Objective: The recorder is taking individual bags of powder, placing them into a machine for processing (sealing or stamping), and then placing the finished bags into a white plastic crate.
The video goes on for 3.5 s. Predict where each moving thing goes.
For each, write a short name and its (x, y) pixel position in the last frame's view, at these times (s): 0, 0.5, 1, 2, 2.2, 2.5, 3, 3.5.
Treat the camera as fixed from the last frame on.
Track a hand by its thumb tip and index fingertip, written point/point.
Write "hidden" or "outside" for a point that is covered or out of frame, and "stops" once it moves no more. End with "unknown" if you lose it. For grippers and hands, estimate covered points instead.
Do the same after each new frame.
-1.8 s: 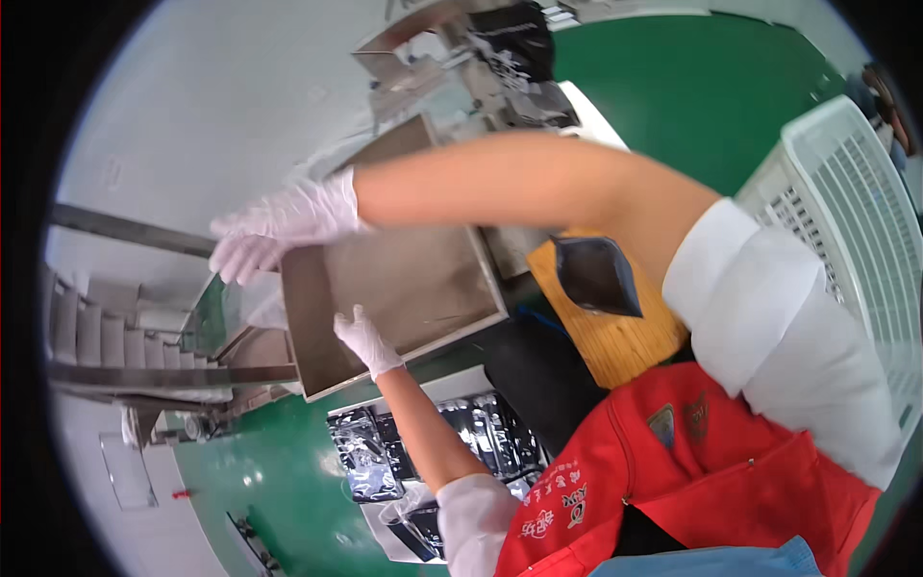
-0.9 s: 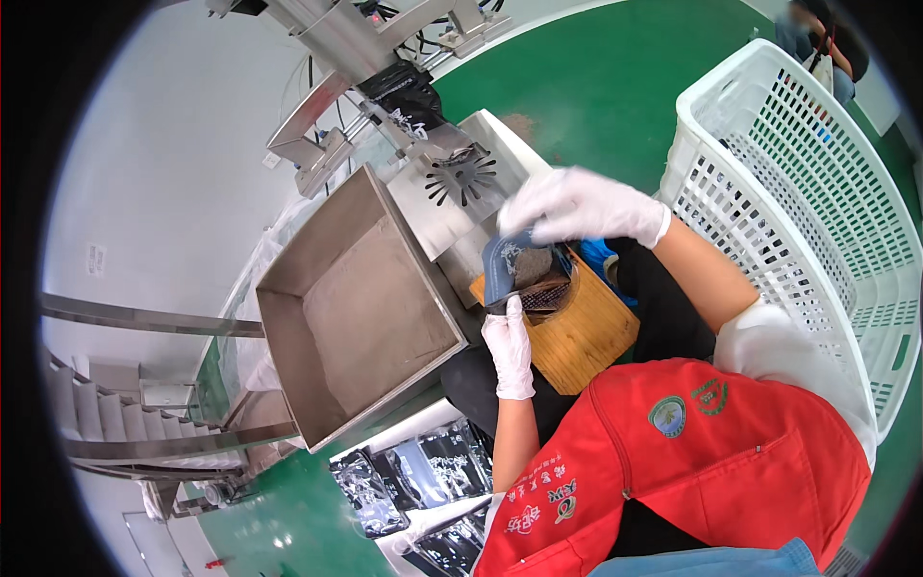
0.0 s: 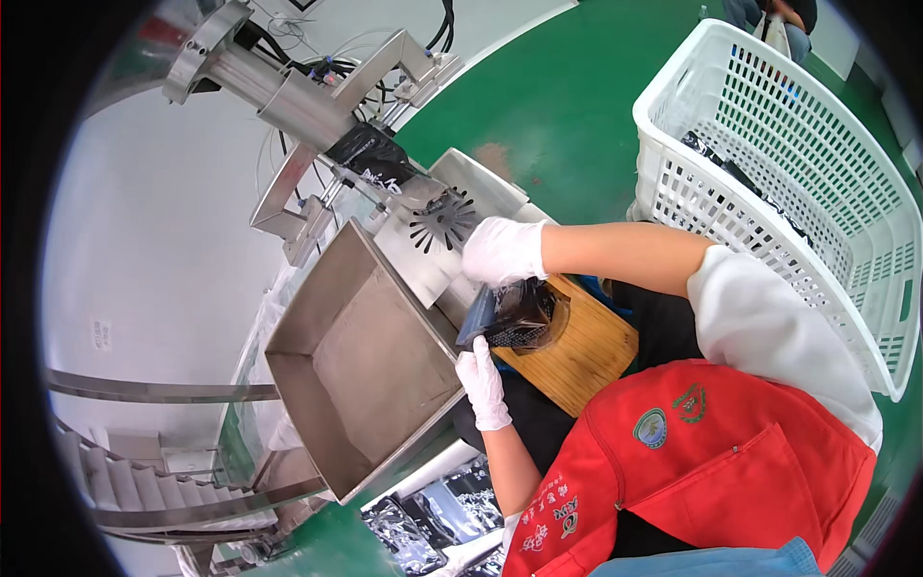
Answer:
black powder pouch: (511, 314) (505, 310) (508, 283) (517, 304) (517, 306) (524, 290) (519, 302) (533, 328)
left hand: (480, 335)/(489, 333) (486, 338)/(485, 334) (476, 334)/(482, 317) (507, 264)/(508, 263) (502, 260)/(504, 261) (507, 298)/(509, 302) (490, 357)/(491, 362) (470, 351)/(469, 351)
right hand: (502, 285)/(500, 274) (533, 296)/(533, 291) (517, 244)/(521, 261) (507, 254)/(521, 275) (505, 252)/(514, 268) (507, 242)/(509, 252) (512, 249)/(518, 260) (526, 310)/(522, 291)

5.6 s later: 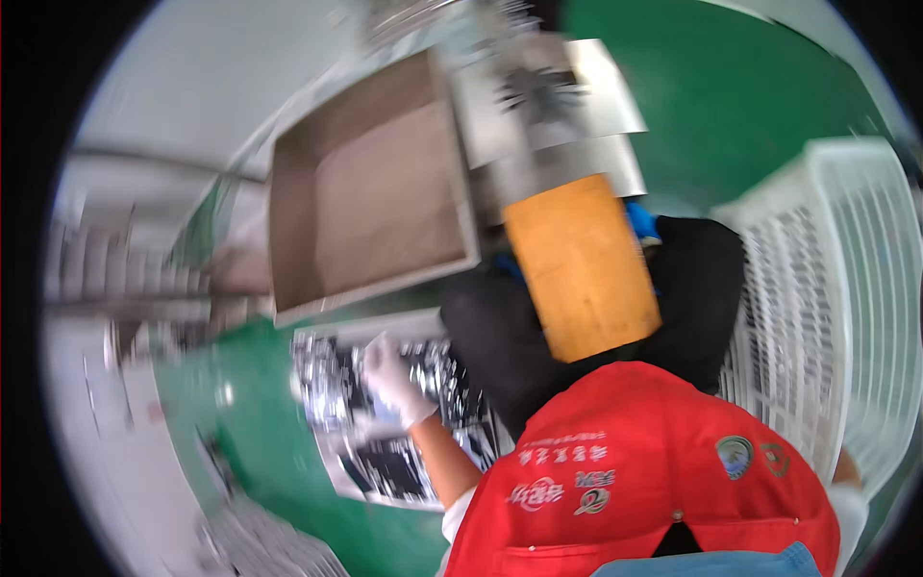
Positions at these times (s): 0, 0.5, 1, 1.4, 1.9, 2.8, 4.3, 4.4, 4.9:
black powder pouch: (437, 378) (424, 374) (374, 422) (329, 354) (415, 223) (499, 151) (669, 212) (677, 181) (655, 195)
left hand: (395, 338)/(387, 340) (454, 377)/(440, 376) (380, 404)/(386, 403) (402, 292)/(404, 299) (500, 191)/(500, 208) (576, 213)/(568, 217) (532, 95)/(534, 130) (530, 113)/(533, 148) (537, 159)/(527, 180)
right hand: (824, 362)/(829, 345) (830, 184)/(803, 133) (496, 362)/(467, 344) (421, 342)/(377, 274) (510, 195)/(510, 192) (538, 189)/(526, 187) (614, 269)/(617, 156) (602, 239)/(599, 135) (573, 235)/(559, 162)

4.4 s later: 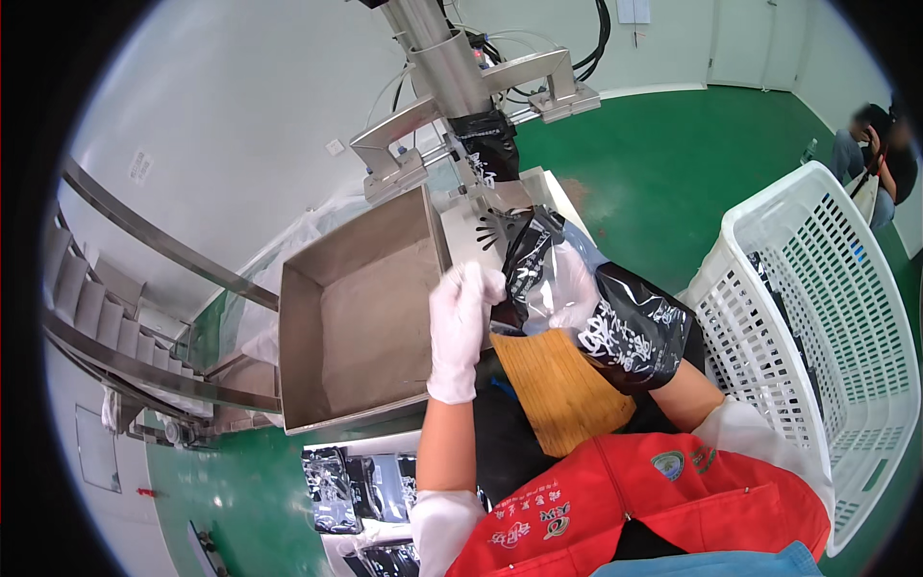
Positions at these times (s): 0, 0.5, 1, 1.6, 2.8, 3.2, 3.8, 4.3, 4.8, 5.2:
black powder pouch: (487, 153) (487, 153) (487, 153) (487, 153) (517, 222) (547, 341) stops
black powder pouch: (594, 300) (588, 311) (503, 299) (559, 283) (608, 348) (630, 423) (589, 262) (582, 282) (577, 231) (536, 205)
left hand: (495, 264)/(501, 289) (505, 296)/(500, 312) (410, 295)/(429, 298) (468, 268)/(470, 289) (527, 286)/(529, 269) (567, 376)/(511, 355) (533, 228)/(541, 199) (506, 121)/(446, 124) (505, 162)/(530, 158) (491, 185)/(496, 182)
right hand: (558, 350)/(547, 272) (541, 350)/(523, 295) (597, 329)/(573, 314) (594, 288)/(597, 277) (533, 280)/(550, 278) (576, 387)/(589, 380) (536, 180)/(519, 168) (536, 209)/(528, 197) (547, 149)/(537, 138) (560, 133)/(552, 130)

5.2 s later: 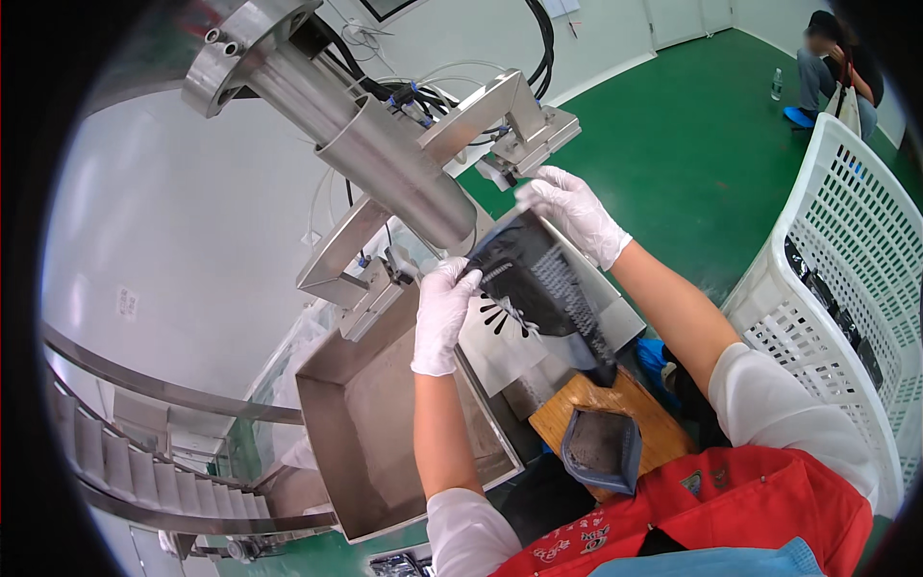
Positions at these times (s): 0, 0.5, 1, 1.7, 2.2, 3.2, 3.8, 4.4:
black powder pouch: (601, 449) (601, 449) (601, 449) (574, 451) (573, 440) (572, 433) (594, 445) (592, 442)
black powder pouch: (541, 286) (480, 238) (470, 241) stops
left hand: (480, 274)/(483, 267) (451, 277)/(438, 256) (473, 331)/(472, 327) (565, 473)/(553, 458) (552, 455)/(548, 441) (541, 456)/(538, 442) (579, 400)/(586, 399) (588, 448)/(591, 451)
right hand: (539, 182)/(528, 178) (505, 239)/(517, 243) (569, 292)/(561, 272) (609, 419)/(587, 389) (575, 421)/(544, 402) (597, 386)/(593, 394) (587, 376)/(594, 397) (575, 381)/(589, 389)

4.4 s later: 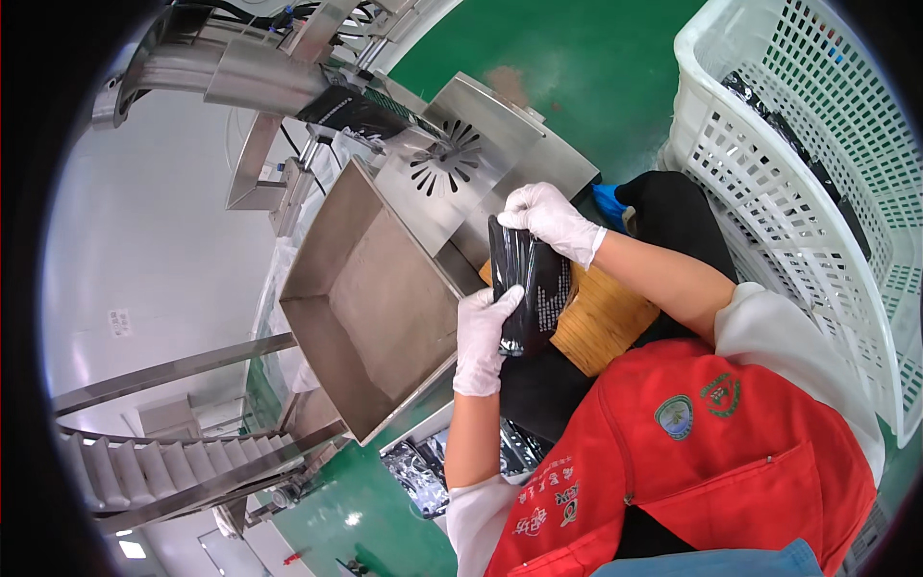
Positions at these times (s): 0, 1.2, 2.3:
black powder pouch: (528, 284) (558, 301) (890, 296)
left hand: (523, 291)/(527, 293) (474, 315)/(475, 307) (534, 267)/(548, 284)
right hand: (499, 223)/(515, 229) (604, 292)/(607, 271) (908, 259)/(912, 231)

